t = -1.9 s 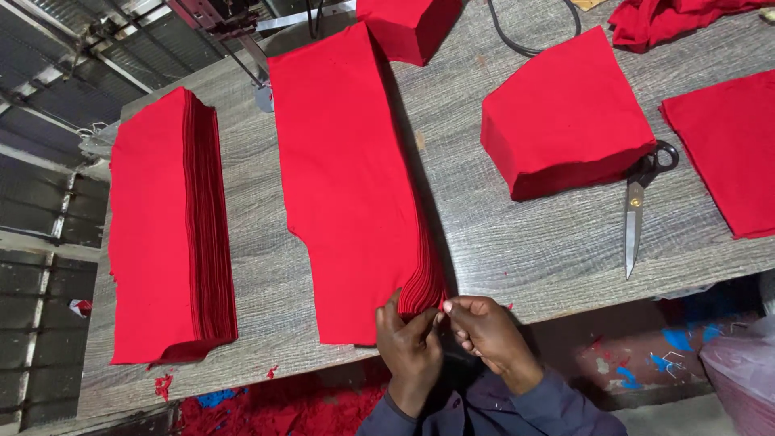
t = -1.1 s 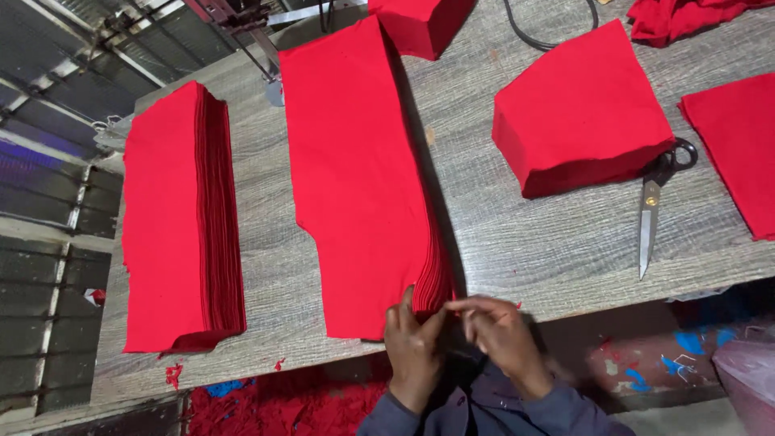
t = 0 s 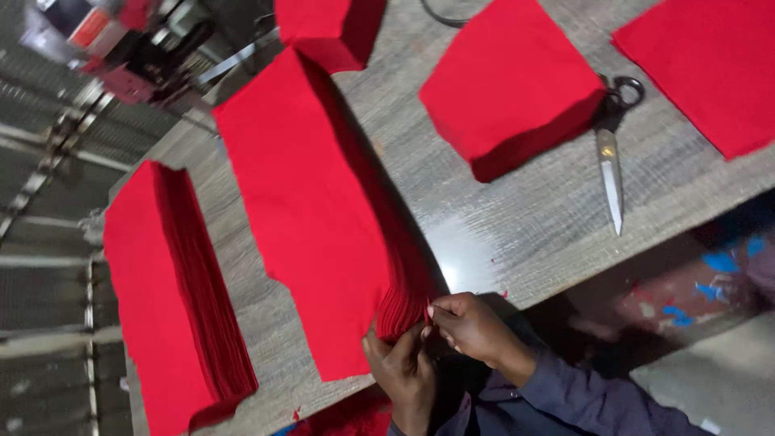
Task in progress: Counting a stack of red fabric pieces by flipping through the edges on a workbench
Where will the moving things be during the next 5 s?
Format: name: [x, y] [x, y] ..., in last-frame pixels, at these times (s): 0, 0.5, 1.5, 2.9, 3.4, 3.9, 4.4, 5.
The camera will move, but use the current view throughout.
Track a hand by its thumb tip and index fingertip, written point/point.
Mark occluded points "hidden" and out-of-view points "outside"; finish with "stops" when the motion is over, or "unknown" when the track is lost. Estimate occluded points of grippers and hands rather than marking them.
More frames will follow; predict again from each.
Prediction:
long stack of red fabric pieces: [325, 216] [352, 199] [342, 198] [318, 217] stops
left hand: [422, 332]/[423, 321] [438, 345]/[431, 329] [437, 314]/[434, 313] [427, 323]/[421, 328] [429, 322]/[419, 332] [423, 317]/[420, 324] [427, 332]/[423, 327] [421, 319]/[419, 328]
right hand: [428, 307]/[436, 331] [437, 338]/[453, 342] [444, 304]/[442, 316] [468, 319]/[443, 307] [447, 311]/[435, 308] [429, 310]/[431, 326] [431, 336]/[423, 327] [454, 316]/[438, 312]

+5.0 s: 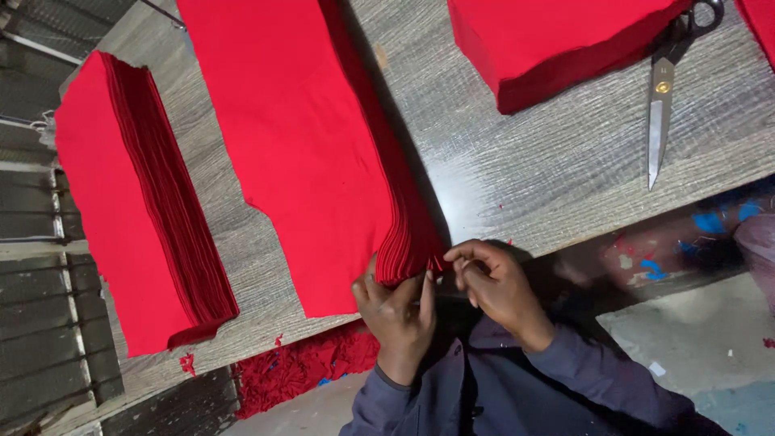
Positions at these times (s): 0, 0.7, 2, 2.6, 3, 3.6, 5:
right hand: [461, 269]/[444, 263] [432, 257]/[438, 280] [433, 257]/[431, 268] [460, 280]/[435, 261] [466, 276]/[439, 255] [436, 274]/[424, 266] [433, 267]/[428, 269]

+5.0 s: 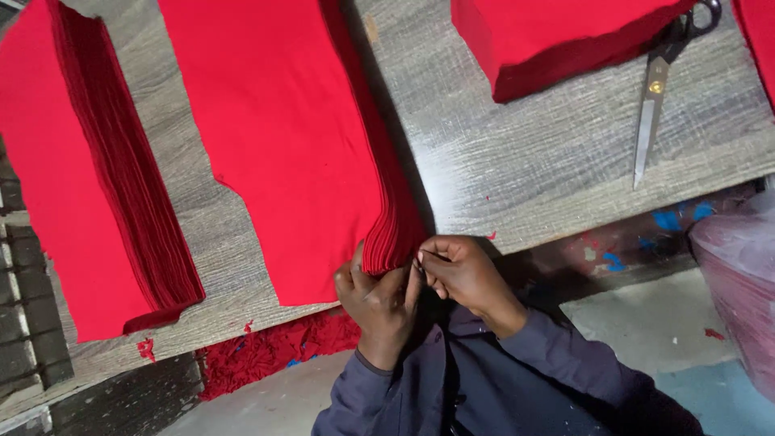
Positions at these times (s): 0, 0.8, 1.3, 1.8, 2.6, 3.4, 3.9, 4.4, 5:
long stack of red fabric pieces: [297, 124] [274, 132] [262, 135] [295, 132] [294, 120] [298, 112] [293, 117] stops
left hand: [410, 259]/[407, 266] [397, 294]/[392, 289] [392, 286]/[387, 259] [397, 276]/[408, 245] [400, 278]/[397, 283] [427, 265]/[406, 263] [413, 273]/[408, 277] [408, 275]/[405, 276] [414, 276]/[404, 270]
right hand: [418, 256]/[412, 259] [404, 263]/[414, 272] [371, 256]/[379, 282] [451, 267]/[427, 245] [428, 251]/[421, 255] [427, 245]/[422, 251] [453, 257]/[429, 240] [430, 253]/[419, 252] [425, 249]/[425, 262]

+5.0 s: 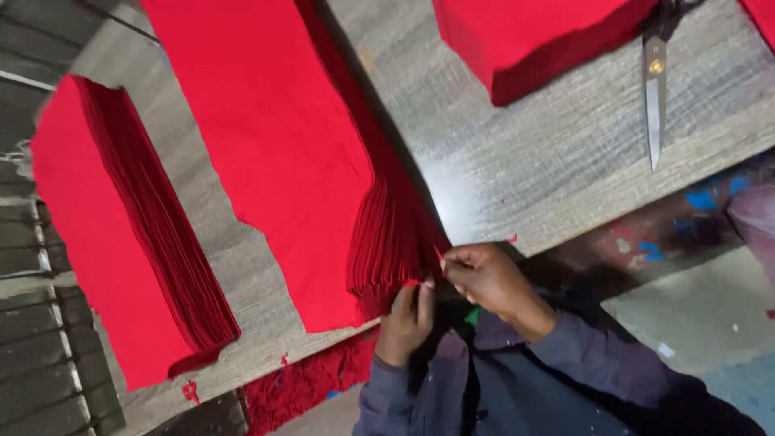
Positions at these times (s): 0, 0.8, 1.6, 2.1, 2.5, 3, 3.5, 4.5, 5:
left hand: [435, 291]/[424, 286] [435, 286]/[427, 287] [425, 294]/[424, 283] [419, 296]/[426, 267] [434, 288]/[429, 289] [428, 291]/[426, 285] [424, 293]/[423, 281] [425, 296]/[423, 283] [435, 288]/[424, 290]
right hand: [442, 263]/[442, 276] [469, 271]/[448, 260] [435, 263]/[445, 284] [458, 265]/[448, 268] [462, 266]/[449, 263] [439, 261]/[446, 282] [439, 271]/[432, 273] [448, 269]/[445, 283] [437, 274]/[440, 285]

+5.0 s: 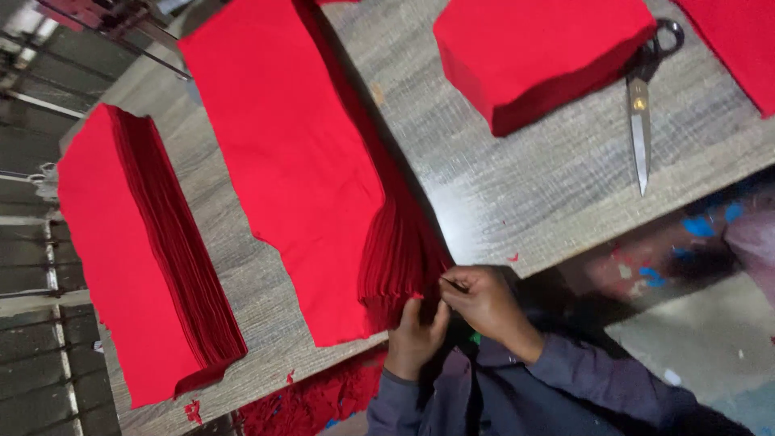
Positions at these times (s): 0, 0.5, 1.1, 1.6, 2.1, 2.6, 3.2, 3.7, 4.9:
left hand: [440, 300]/[429, 302] [438, 302]/[435, 311] [439, 302]/[435, 315] [442, 302]/[433, 306] [434, 309]/[434, 306] [439, 296]/[432, 314] [439, 299]/[431, 305] [440, 295]/[427, 299] [438, 297]/[433, 322]
right hand: [442, 286]/[445, 297] [470, 287]/[451, 281] [450, 277]/[450, 288] [449, 283]/[454, 297] [471, 278]/[451, 281] [452, 272]/[448, 278] [446, 277]/[449, 290] [440, 283]/[441, 291] [446, 280]/[445, 291]

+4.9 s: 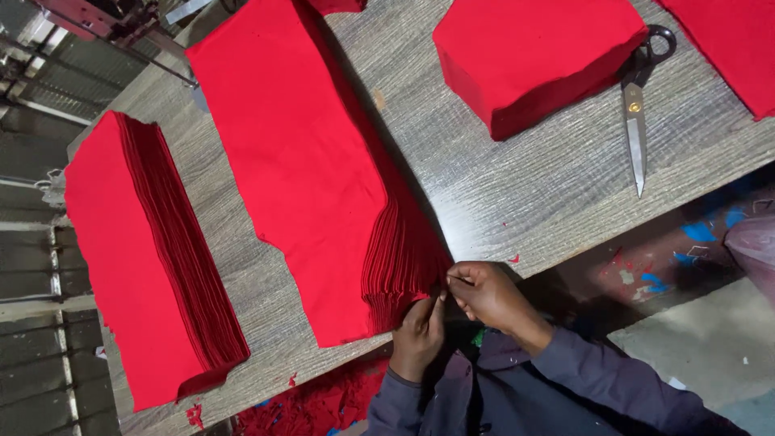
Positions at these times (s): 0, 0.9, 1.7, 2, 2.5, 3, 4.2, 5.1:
left hand: [441, 297]/[436, 322] [436, 305]/[437, 315] [443, 300]/[425, 298] [445, 312]/[442, 305] [446, 304]/[441, 311] stops
right hand: [449, 282]/[447, 292] [448, 274]/[465, 291] [442, 292]/[441, 294] [470, 286]/[457, 282] [475, 287]/[460, 283] [453, 278]/[455, 295] [473, 285]/[458, 285] [448, 279]/[454, 302]

